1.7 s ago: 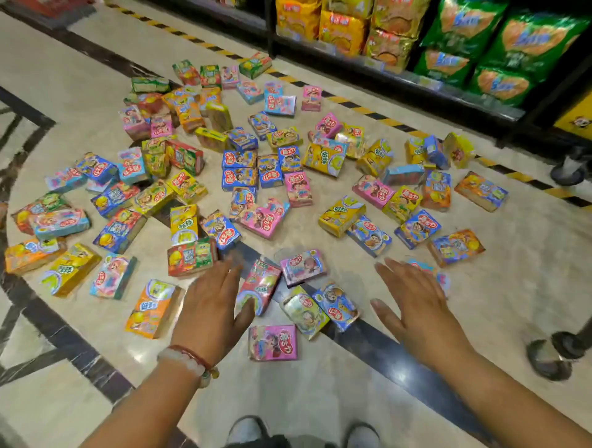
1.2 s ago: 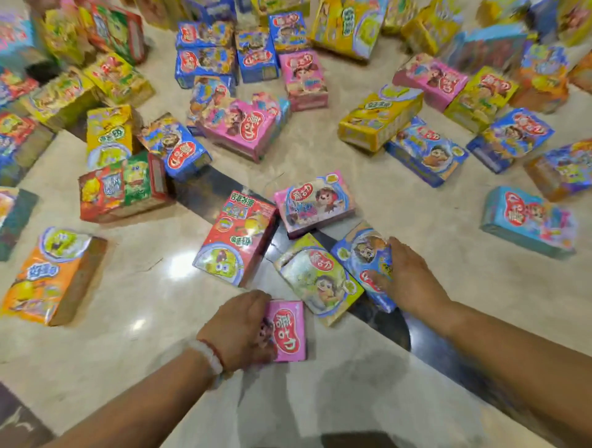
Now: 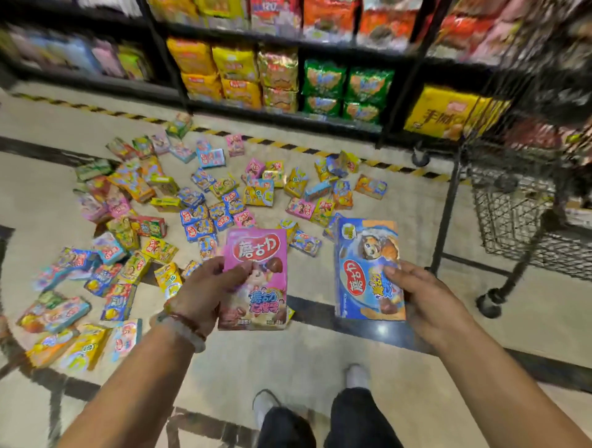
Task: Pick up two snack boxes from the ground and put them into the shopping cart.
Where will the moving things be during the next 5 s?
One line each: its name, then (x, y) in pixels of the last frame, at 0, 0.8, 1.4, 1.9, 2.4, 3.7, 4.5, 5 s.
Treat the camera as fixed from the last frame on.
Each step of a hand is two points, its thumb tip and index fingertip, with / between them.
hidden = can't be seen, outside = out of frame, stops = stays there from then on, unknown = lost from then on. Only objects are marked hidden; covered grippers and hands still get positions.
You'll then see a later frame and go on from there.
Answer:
bright pink chocolate snack box: (254, 279) outside outside (549, 142) (481, 165) (480, 158) (480, 158) hidden
blue and tan snack box: (370, 269) outside outside (579, 158) (530, 172) (509, 160) stops
left hand: (262, 266)/(263, 263) outside outside (544, 135)/(550, 131) (494, 174)/(486, 176) outside outside/(582, 76) (428, 273)/(329, 189)
right hand: (389, 269)/(379, 263) outside outside (587, 158)/(585, 161) (532, 171)/(529, 173) outside outside outside

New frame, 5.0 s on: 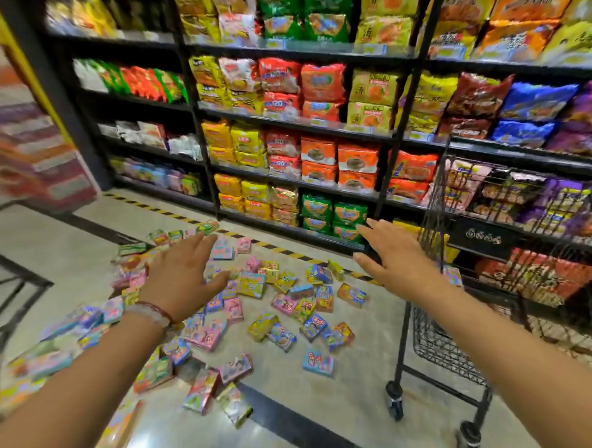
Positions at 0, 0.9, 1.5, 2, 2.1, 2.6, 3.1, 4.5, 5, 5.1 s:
red SpongeBob snack box: (202, 390) (202, 390) (202, 390) (206, 393) (205, 392) (179, 350) (142, 270) (449, 254) (477, 256) (482, 265)
light pink snack box: (235, 368) (235, 368) (235, 368) (234, 370) (237, 371) (225, 337) (214, 256) (549, 299) (530, 284) (525, 285)
left hand: (223, 271)/(207, 238) (153, 297)/(145, 286) (191, 363)/(182, 355) (210, 392)/(196, 382) (210, 392)/(197, 385) (182, 346)/(179, 344) (146, 272)/(152, 263) (454, 250)/(446, 251) (488, 251)/(469, 243) (488, 258)/(471, 252)
right hand: (346, 251)/(350, 218) (220, 269)/(229, 258) (229, 350)/(232, 341) (237, 368)/(237, 353) (238, 371)/(240, 357) (230, 338)/(232, 333) (210, 257)/(223, 264) (556, 299)/(548, 305) (538, 282)/(533, 288) (530, 284)/(526, 290)

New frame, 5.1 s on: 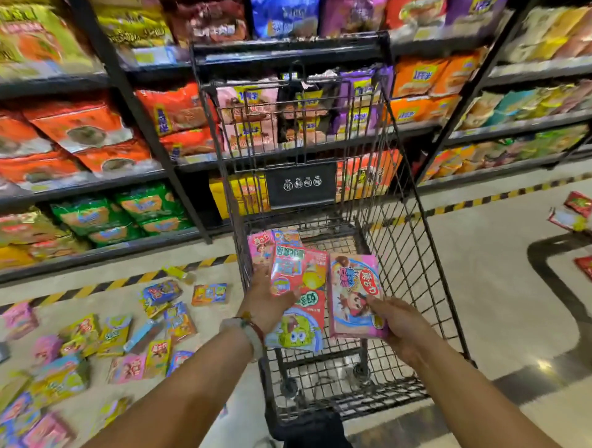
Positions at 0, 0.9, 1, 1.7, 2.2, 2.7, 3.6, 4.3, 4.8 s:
red SpongeBob snack box: (297, 298) (277, 293) (275, 286) (278, 290) stops
light pink snack box: (357, 296) (306, 284) (301, 278) stops
left hand: (301, 284)/(281, 269) (293, 278)/(281, 289) (291, 273)/(278, 280) (287, 217)/(278, 198) (93, 250)/(52, 163) outside unknown
right hand: (361, 297)/(359, 303) (305, 288)/(306, 274) (302, 286)/(304, 269) (308, 221)/(310, 199) (263, 219)/(271, 149) outside/(200, 404) outside outside outside/(129, 426)

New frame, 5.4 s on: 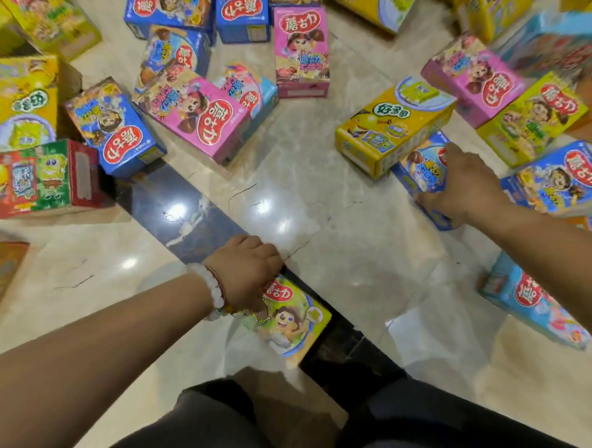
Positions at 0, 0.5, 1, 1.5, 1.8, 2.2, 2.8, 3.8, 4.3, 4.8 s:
yellow-green snack box: (283, 316) (286, 241) (271, 121) hidden hidden hidden hidden hidden hidden hidden
blue and tan snack box: (431, 177) (438, 210) (496, 178) hidden hidden hidden hidden hidden hidden hidden
left hand: (268, 305)/(286, 257) (281, 242)/(264, 215) (267, 140)/(264, 139) unknown
right hand: (412, 197)/(449, 145) (412, 209)/(451, 188) (526, 178)/(517, 151) unknown

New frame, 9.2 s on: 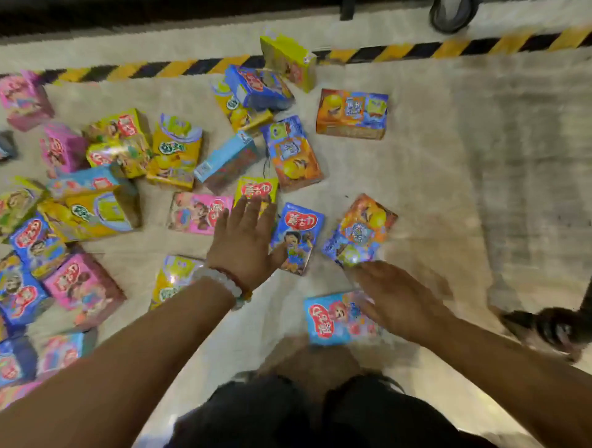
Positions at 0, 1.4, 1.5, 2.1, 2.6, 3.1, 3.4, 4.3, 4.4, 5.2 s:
dark blue chocolate snack box: (297, 237) (297, 238) (278, 230) hidden hidden hidden hidden hidden hidden outside
light blue snack box: (342, 318) (369, 243) (364, 244) hidden hidden hidden hidden hidden hidden outside
left hand: (285, 247)/(264, 223) (307, 235)/(283, 206) (288, 226)/(261, 202) unknown
right hand: (351, 299)/(352, 282) (366, 249)/(366, 233) (363, 246)/(363, 233) unknown

